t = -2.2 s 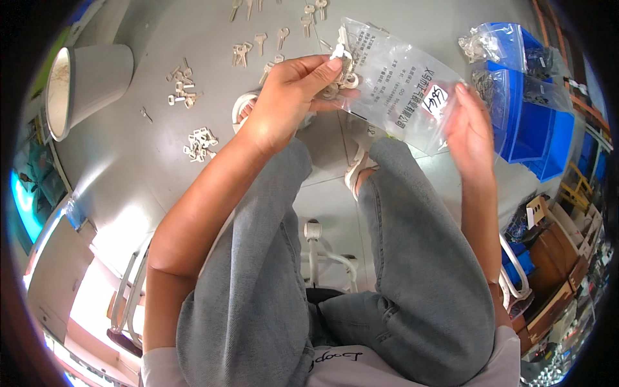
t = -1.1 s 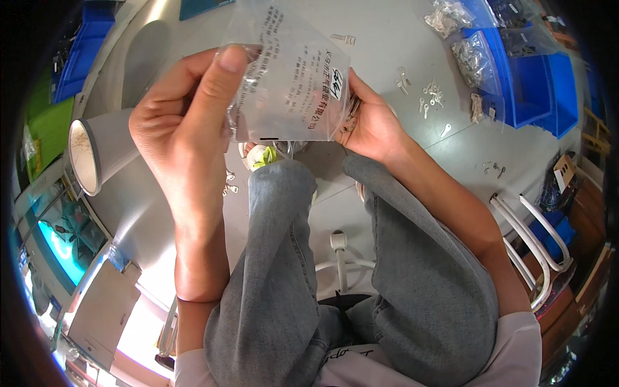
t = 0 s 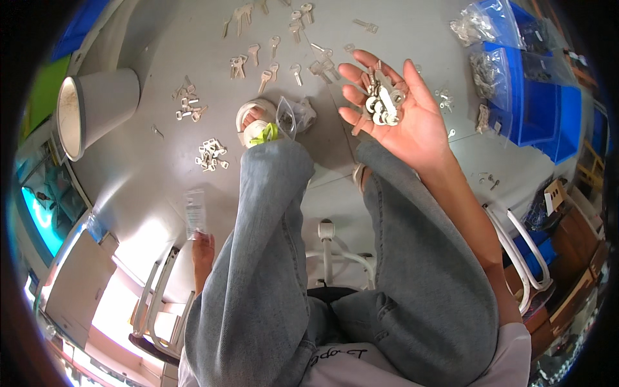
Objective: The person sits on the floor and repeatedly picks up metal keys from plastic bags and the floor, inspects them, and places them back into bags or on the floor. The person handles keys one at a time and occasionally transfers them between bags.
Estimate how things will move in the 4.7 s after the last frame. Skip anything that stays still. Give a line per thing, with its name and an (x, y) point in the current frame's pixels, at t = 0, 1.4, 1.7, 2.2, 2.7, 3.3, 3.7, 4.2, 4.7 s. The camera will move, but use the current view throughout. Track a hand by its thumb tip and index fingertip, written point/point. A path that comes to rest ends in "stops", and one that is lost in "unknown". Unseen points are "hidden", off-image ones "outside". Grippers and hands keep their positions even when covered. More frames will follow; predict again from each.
clear printed plastic bag with handwritten label: (196, 213) (207, 201) stops
bunch of silver keys: (383, 100) (362, 137) (375, 121) (398, 98) (403, 104) (401, 109) (401, 112) (379, 138) (380, 139)
crumpled clear zip bag full of keys: (295, 115) (295, 115) (305, 117) (304, 110) (305, 112) (306, 110) (307, 110) (310, 108) (298, 109)
left hand: (196, 237)/(197, 233) (291, 127)/(293, 120) (294, 146)/(300, 136) (293, 138)/(295, 125) (292, 128)/(297, 116) (296, 129)/(307, 113) (300, 128)/(308, 114) (299, 125)/(307, 114) (299, 117)/(304, 105)
right hand: (411, 61)/(358, 54) (353, 111)/(333, 121) (374, 94)/(347, 101) (441, 62)/(372, 53) (450, 66)/(377, 50) (437, 77)/(382, 68) (434, 81)/(383, 75) (377, 111)/(354, 122) (372, 116)/(357, 125)

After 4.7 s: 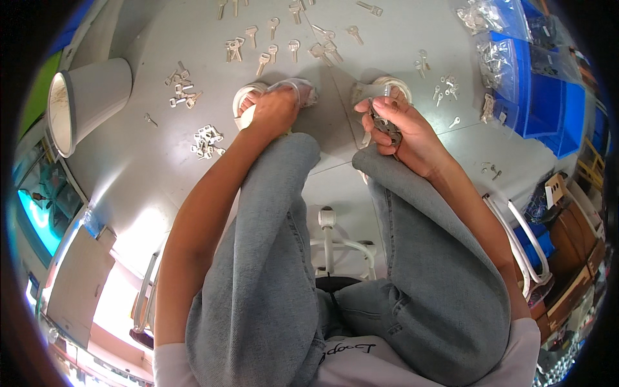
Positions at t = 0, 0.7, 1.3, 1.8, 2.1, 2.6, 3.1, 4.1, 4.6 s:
bunch of silver keys: (385, 126) (395, 89) (417, 118) (405, 111) (400, 108) (392, 104) (415, 139) (432, 169) (432, 169)
crumpled clear zip bag full of keys: (297, 94) (336, 82) (354, 91) (350, 88) (350, 84) (319, 107) (326, 118) stops
round-headed silver key: hidden hidden hidden hidden hidden hidden hidden (279, 116) (310, 97)
left hand: (298, 103)/(302, 90) (288, 50)/(327, 48) (337, 82)/(350, 81) (355, 96)/(361, 75) (343, 95)/(347, 72) (308, 117)/(302, 108) (291, 113)/(288, 108) (268, 114)/(274, 103) (301, 107)/(305, 101)
right hand: (377, 101)/(360, 110) (383, 80)/(372, 80) (405, 69)/(395, 91) (399, 65)/(393, 82) (395, 66)/(387, 82) (368, 94)/(357, 105) (431, 153)/(424, 150) (425, 179)/(429, 178) (428, 169)/(431, 172)

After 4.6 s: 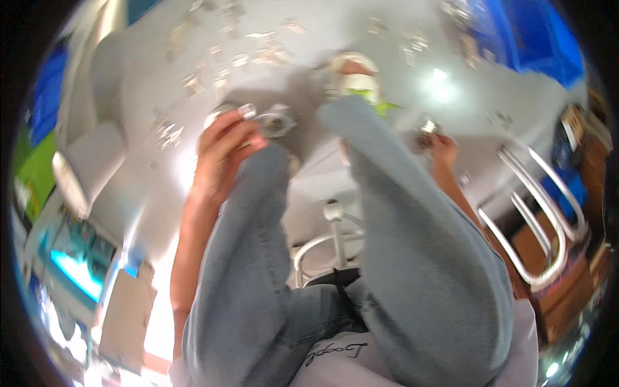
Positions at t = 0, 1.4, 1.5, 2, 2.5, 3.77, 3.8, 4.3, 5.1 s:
round-headed silver key: (248, 111) (248, 78) (248, 77) (248, 72) (249, 77) (251, 97) (252, 97) (254, 101) (257, 122)
round-headed silver key: hidden (260, 84) (262, 80) (278, 64) (263, 69) (252, 96) (253, 96) (255, 100) (228, 127)
left hand: (241, 125)/(247, 115) (242, 107)/(255, 85) (244, 109)/(259, 86) (241, 105)/(255, 84) (244, 112)/(255, 87) (236, 124)/(275, 112) (238, 125)/(274, 111) (245, 130)/(263, 105) (254, 116)/(262, 94)
right hand: (427, 132)/(432, 134) (251, 61)/(242, 35) (253, 62)/(247, 31) (287, 37)/(271, 22) (268, 48)/(261, 32) (259, 141)/(213, 68) (257, 136)/(214, 67) (260, 141)/(211, 68) (285, 122)/(241, 72)

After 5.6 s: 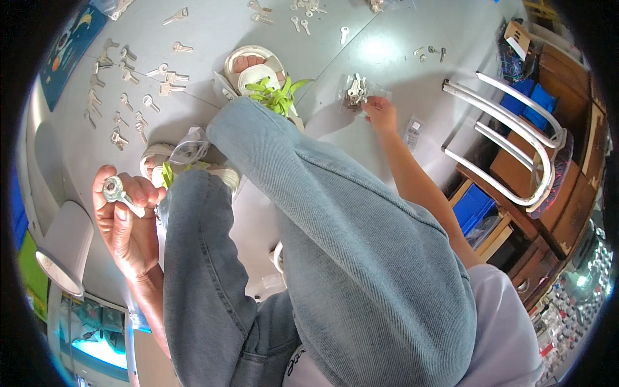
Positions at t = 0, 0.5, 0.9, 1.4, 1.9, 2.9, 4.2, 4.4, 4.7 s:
bunch of silver keys: (354, 93) (354, 93) (354, 93) (354, 93) (352, 91) (358, 99) (173, 184) hidden hidden
crumpled clear zip bag full of keys: (191, 149) (191, 149) (198, 142) (187, 146) (192, 147) (195, 147) (186, 139) (184, 136) (187, 141)
left hand: (122, 210)/(116, 161) (158, 157)/(170, 154) (187, 161)/(190, 142) (185, 169)/(183, 168) (181, 168)/(179, 164) (184, 169)/(183, 164) (190, 165)/(181, 132) (190, 163)/(180, 131) (182, 172)/(175, 139)
right hand: (362, 100)/(366, 98) (373, 93)/(379, 91) (374, 92)/(378, 88) (365, 102)/(371, 100) (349, 94)/(365, 89) (362, 97)/(367, 97) (193, 159)/(201, 157) (186, 148)/(190, 153) (312, 38)/(307, 36)

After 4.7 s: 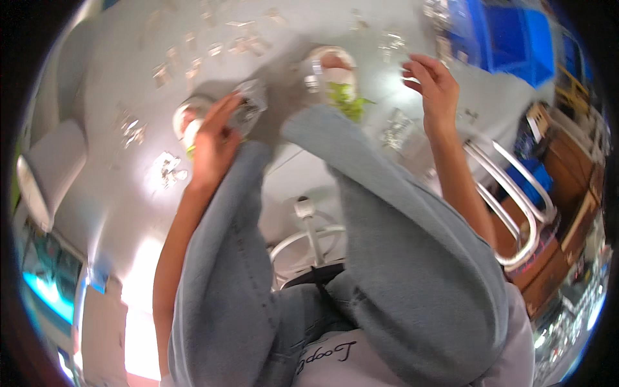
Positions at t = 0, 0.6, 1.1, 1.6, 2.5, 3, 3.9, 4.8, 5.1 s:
crumpled clear zip bag full of keys: (249, 104) (251, 116) (249, 114) (248, 116) (250, 116) (238, 131) (250, 114) (251, 114) (248, 118)
left hand: (228, 134)/(239, 97) (219, 145)/(231, 109) (217, 144)/(228, 108) (217, 145)/(227, 107) (219, 146)/(230, 110) (234, 141)/(243, 106) (221, 144)/(229, 109) (225, 144)/(236, 110) (231, 146)/(242, 112)
right hand: (406, 71)/(399, 66) (403, 123)/(405, 128) (380, 138)/(386, 145) (380, 134)/(389, 141) (387, 133)/(393, 133) (252, 130)/(244, 118) (385, 137)/(387, 142) (382, 129)/(387, 132) (386, 125)/(392, 127)

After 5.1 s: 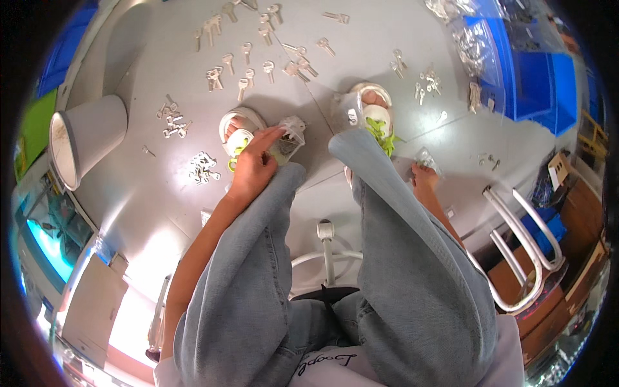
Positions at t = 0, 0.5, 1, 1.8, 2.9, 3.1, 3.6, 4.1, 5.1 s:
crumpled clear zip bag full of keys: (288, 138) (286, 132) (286, 128) (274, 132) (262, 127) (260, 126) (260, 126) (260, 126) hidden
round-headed silver key: hidden hidden hidden hidden (308, 78) (307, 95) hidden hidden (290, 56)
small clear key bag with white number sticker: (346, 111) (346, 111) (346, 111) (346, 111) (355, 85) (347, 104) (354, 103) (359, 100) (359, 100)
clear printed bag with a few round-headed keys: outside outside outside outside outside outside outside outside (343, 32)
left hand: (267, 160)/(282, 131) (272, 155)/(285, 125) (273, 161)/(289, 132) (274, 154)/(280, 147) (316, 116)/(318, 85) (313, 127)/(318, 111) (329, 168)/(327, 140) (351, 186)/(374, 133) (285, 63)/(304, 60)
right hand: (412, 162)/(416, 164) (305, 142)/(304, 135) (308, 156)/(308, 153) (359, 115)/(366, 111) (406, 68)/(367, 63) (378, 89)/(352, 90) (373, 99)/(375, 102) outside (361, 2)/(352, 9)

